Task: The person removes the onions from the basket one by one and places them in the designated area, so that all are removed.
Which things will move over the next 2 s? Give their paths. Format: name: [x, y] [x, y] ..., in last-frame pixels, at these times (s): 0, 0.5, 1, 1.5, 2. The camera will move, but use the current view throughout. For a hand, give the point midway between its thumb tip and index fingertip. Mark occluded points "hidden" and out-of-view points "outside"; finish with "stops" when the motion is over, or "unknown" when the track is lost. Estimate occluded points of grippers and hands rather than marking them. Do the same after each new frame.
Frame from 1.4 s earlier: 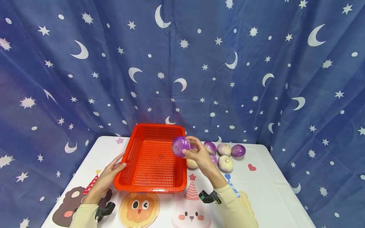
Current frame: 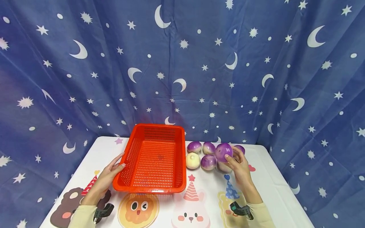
purple onion: [224, 153] [239, 159] [247, 164] [244, 166] [243, 166]
right hand: [228, 151] [243, 157] [251, 163] [248, 164] [247, 164]

